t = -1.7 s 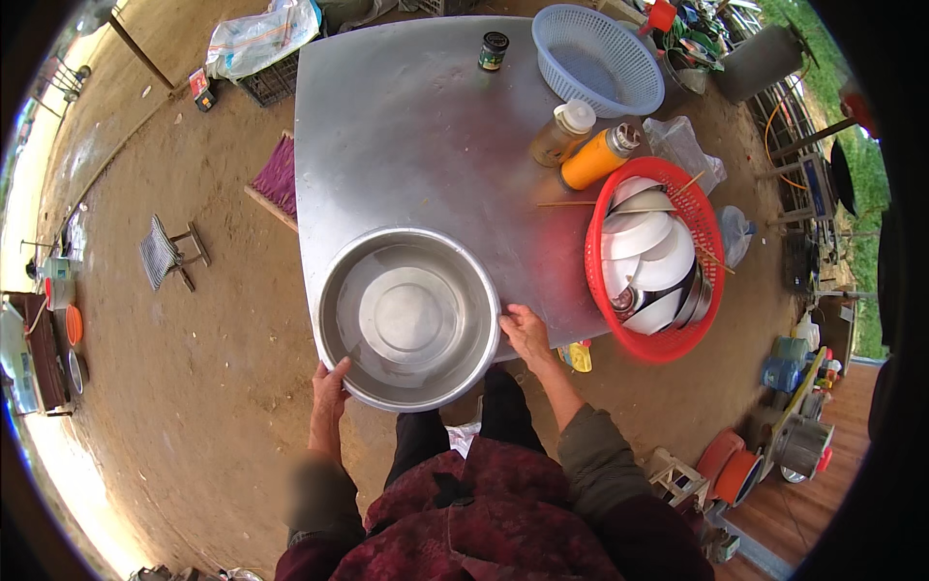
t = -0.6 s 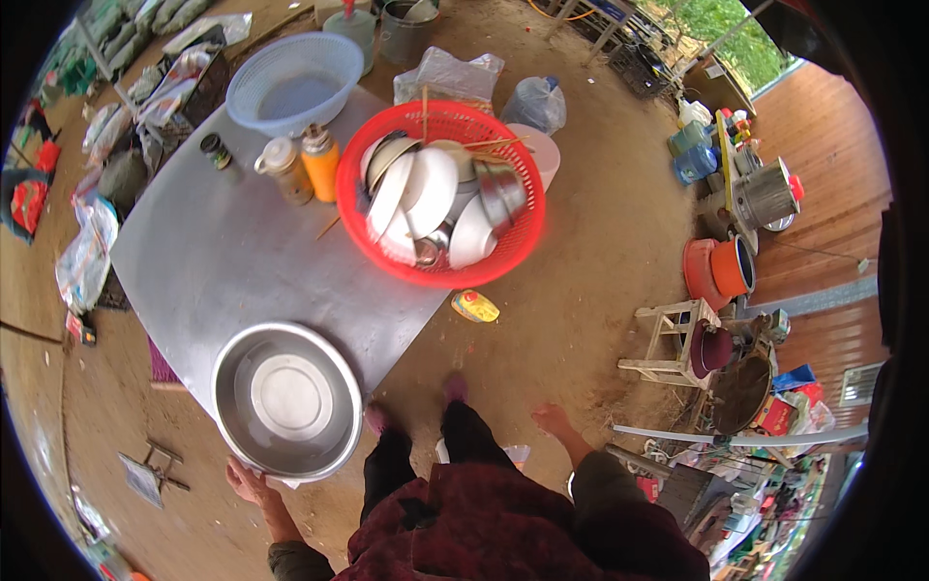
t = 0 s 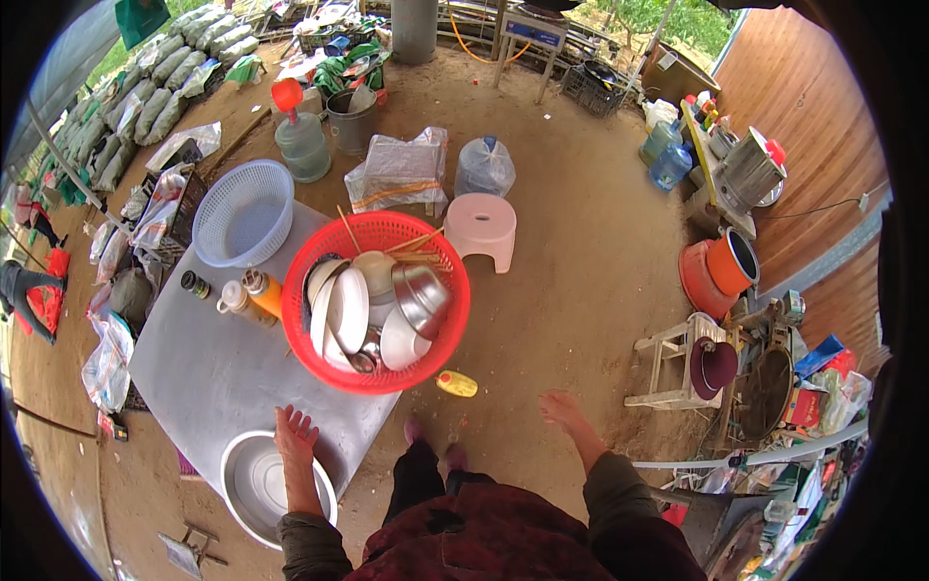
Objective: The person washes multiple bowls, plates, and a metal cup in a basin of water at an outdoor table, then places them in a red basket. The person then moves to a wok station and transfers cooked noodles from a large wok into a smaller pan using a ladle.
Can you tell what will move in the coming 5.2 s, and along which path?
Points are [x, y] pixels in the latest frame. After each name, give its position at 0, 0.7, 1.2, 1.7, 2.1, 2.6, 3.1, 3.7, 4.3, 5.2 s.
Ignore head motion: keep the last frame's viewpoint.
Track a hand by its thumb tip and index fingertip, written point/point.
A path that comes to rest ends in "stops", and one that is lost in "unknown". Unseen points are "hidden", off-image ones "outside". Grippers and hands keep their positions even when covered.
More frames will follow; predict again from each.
red plastic basket of dishes: [376, 302] [375, 307] [427, 323] [608, 283] [676, 255] [682, 219] [686, 199] [731, 243] [734, 264] [742, 268]
left hand: [276, 408]/[287, 407] [304, 357]/[302, 346] [343, 382]/[341, 384] [539, 310]/[537, 305] [636, 232]/[638, 222] [654, 181]/[653, 175] [672, 169]/[669, 164] [724, 207]/[723, 205] [728, 225]/[728, 223] [678, 196]/[666, 193]
right hand: [539, 403]/[540, 406] [454, 285]/[463, 293] [500, 307]/[502, 314] [674, 289]/[670, 295] [737, 284]/[733, 288] [734, 246]/[731, 251] [732, 219]/[730, 224] [767, 266]/[766, 269] [766, 286]/[765, 287] [765, 272]/[771, 274]

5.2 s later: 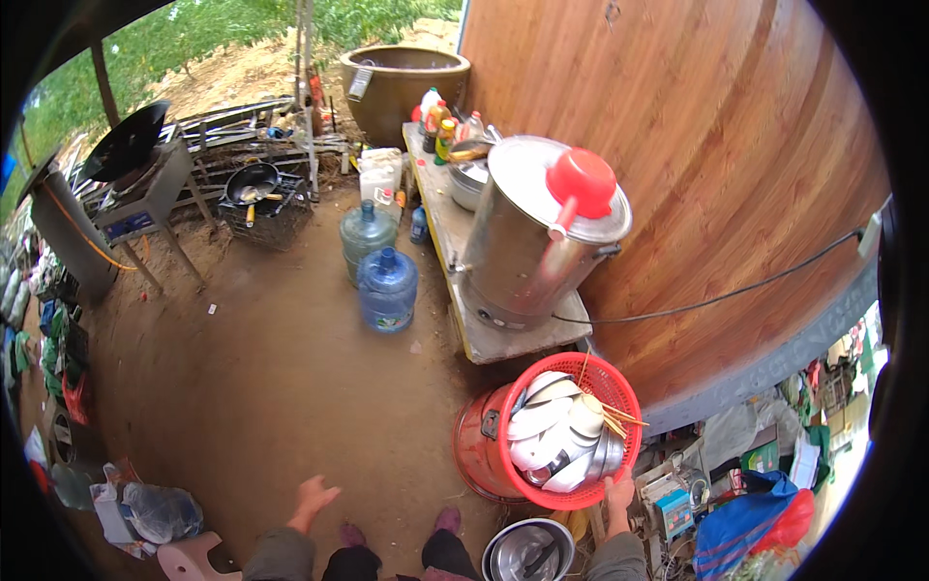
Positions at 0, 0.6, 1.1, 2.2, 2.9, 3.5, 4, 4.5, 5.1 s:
red plastic basket of dishes: [570, 430] [584, 404] [584, 404] hidden hidden hidden hidden hidden hidden
left hand: [337, 490]/[322, 480] outside [226, 575]/[229, 577] outside outside [192, 493]/[194, 492] [149, 363]/[152, 368] [179, 244]/[181, 250] [148, 265]/[152, 267]
right hand: [606, 478]/[623, 467] [476, 469]/[468, 459] [411, 401]/[405, 386] [304, 397]/[290, 401] [306, 404]/[300, 398] [339, 318]/[340, 313] [327, 302]/[333, 301] [316, 239]/[321, 238] [138, 128]/[140, 126]

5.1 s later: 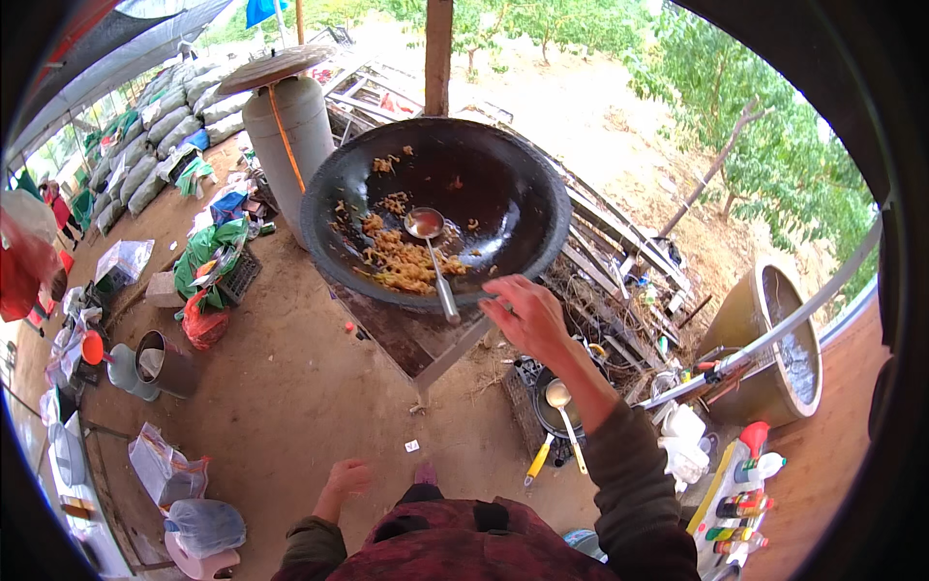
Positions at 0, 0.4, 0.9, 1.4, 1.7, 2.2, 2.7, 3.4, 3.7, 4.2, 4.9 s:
long all-metal ladle: [436, 261] [439, 250] [450, 162] [445, 204] [453, 211] [519, 214] [509, 205] [470, 211] [423, 193] [470, 193] [472, 205]
left hand: [361, 467]/[367, 466] [305, 504]/[306, 503] [327, 503]/[330, 503] [347, 530]/[342, 528] [321, 518]/[318, 515] [330, 531]/[329, 530] [336, 530]/[334, 528] [355, 543]/[363, 539] [362, 545]/[364, 542] [394, 559]/[394, 559] [384, 572]/[386, 572]
right hand: [485, 312]/[492, 297] [454, 281]/[467, 284] [467, 214]/[472, 202] [525, 231]/[513, 222] [493, 244]/[492, 230] [565, 254]/[558, 245] [542, 243]/[534, 241] [510, 234]/[507, 234] [463, 228]/[462, 224] [541, 233]/[520, 217] [537, 222]/[532, 209]

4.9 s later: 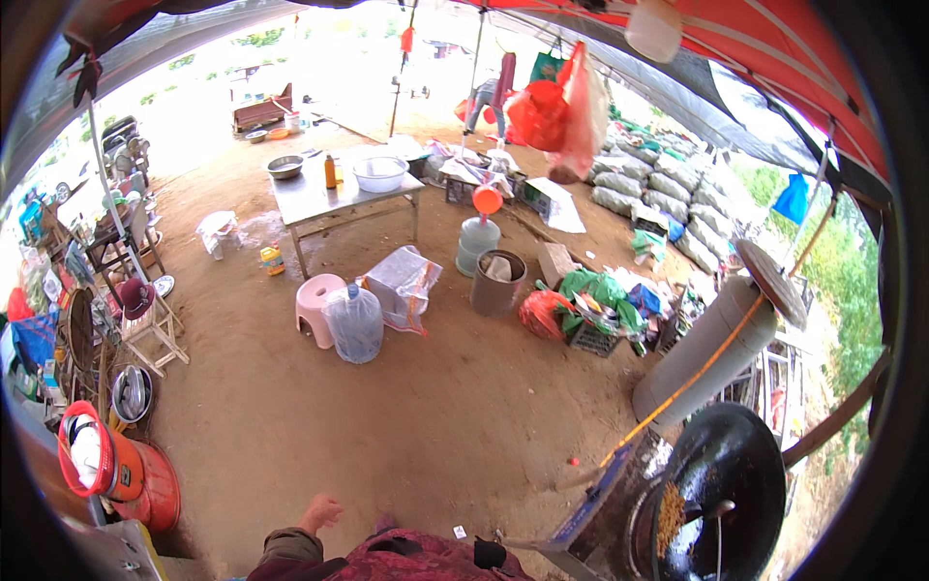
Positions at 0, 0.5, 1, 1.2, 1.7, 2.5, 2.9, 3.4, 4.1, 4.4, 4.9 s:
long all-metal ladle: [718, 543] [636, 459] [483, 308] [386, 299] [186, 315] hidden hidden hidden hidden hidden hidden
left hand: [341, 508]/[339, 509] [287, 488]/[287, 488] [266, 518]/[267, 520] [273, 560]/[274, 562] outside [128, 487]/[133, 486] outside outside outside outside outside
right hand: outside [705, 528]/[700, 534] [498, 360]/[499, 372] [426, 341]/[430, 351] [259, 339]/[261, 345] [108, 458]/[113, 456] [123, 538]/[123, 535] unknown

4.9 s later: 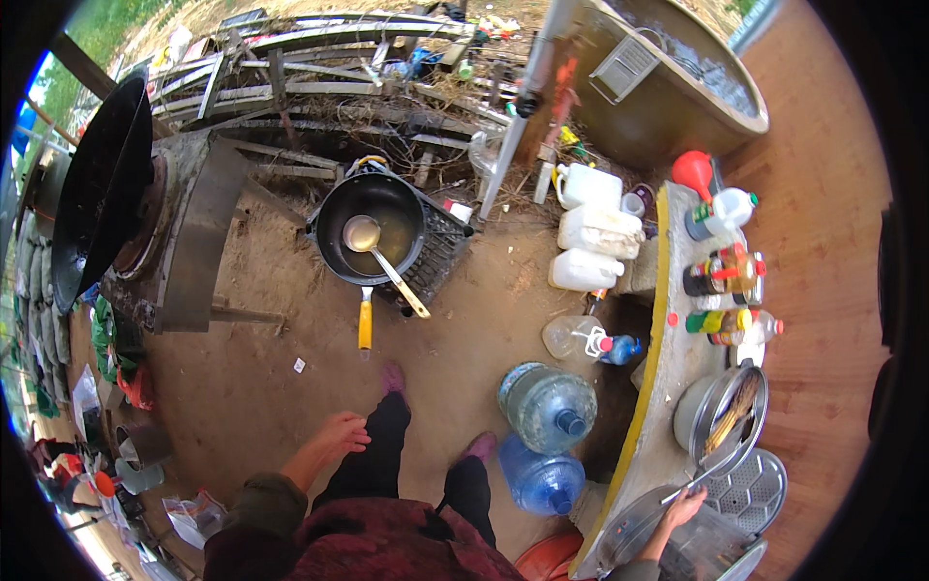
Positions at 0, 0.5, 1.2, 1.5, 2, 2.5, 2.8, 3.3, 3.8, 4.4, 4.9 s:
long all-metal ladle: [707, 474] [680, 439] hidden hidden hidden hidden hidden hidden hidden hidden hidden
black frying pan with yellow handle: [370, 228] [370, 228] [375, 221] [372, 211] [374, 204] [385, 170] [380, 174] [333, 179] [338, 36] [148, 9] hidden
metal ladle with wooden handle: [386, 264] [386, 264] [403, 233] [445, 187] [427, 188] [395, 194] [421, 204] [393, 188] [499, 165] [442, 51] [152, 75]
left hand: [362, 420]/[364, 421] [354, 349]/[346, 346] [398, 282]/[406, 281] [402, 262]/[404, 261] [380, 276]/[380, 277] [385, 249]/[384, 248] [382, 254]/[384, 254] [342, 245]/[343, 246] [354, 98]/[344, 95] [129, 64]/[135, 66] [42, 439]/[41, 435]
right hand: [684, 487]/[700, 485] [456, 342]/[463, 328] [430, 275]/[431, 277] [477, 246]/[473, 247] [465, 235]/[466, 223] [464, 224]/[444, 198] [503, 218]/[475, 196] [464, 204]/[445, 183] [519, 212]/[521, 172] [470, 126]/[461, 109] [123, 113]/[130, 111]

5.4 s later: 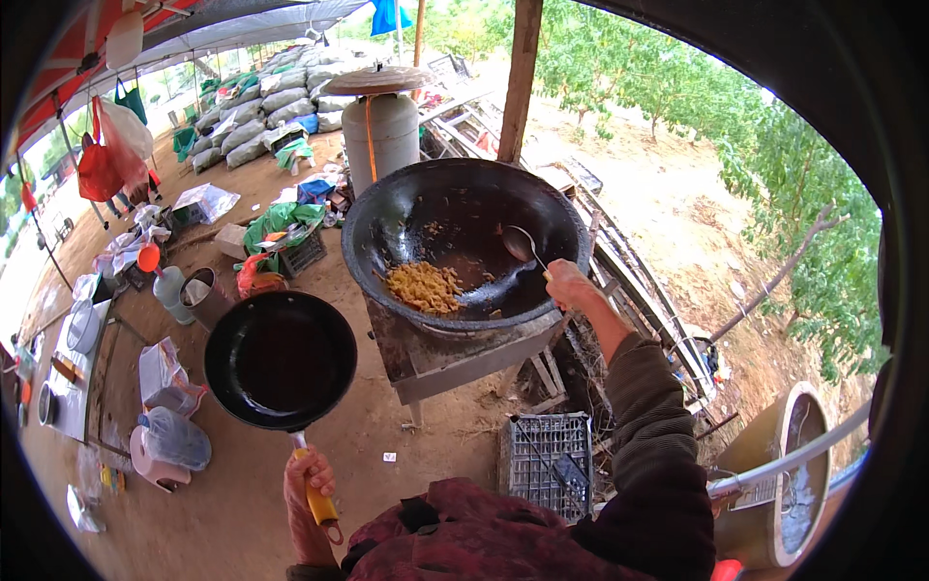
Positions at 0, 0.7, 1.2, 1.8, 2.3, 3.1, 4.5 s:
black frying pan with yellow handle: [280, 360] [321, 329] [327, 342] [324, 332] [318, 340] [321, 337] [328, 329]
metal ladle with wooden handle: [539, 260] [426, 299] [476, 253] [408, 295] [499, 267] [470, 261] [419, 273]
cooked noodles: [422, 286] [386, 283] [346, 361] [344, 351] [347, 357] [338, 356] [340, 354]
left hand: [308, 451]/[308, 456] [349, 419]/[345, 415] [354, 431]/[351, 428] [354, 422]/[350, 418] [347, 430]/[345, 428] [345, 432]/[343, 427] [350, 426]/[349, 420]
right hand: [555, 285]/[553, 289] [469, 346]/[462, 343] [495, 288]/[491, 288] [453, 351]/[437, 340] [521, 307]/[515, 294] [487, 306]/[487, 302] [474, 325]/[453, 289]

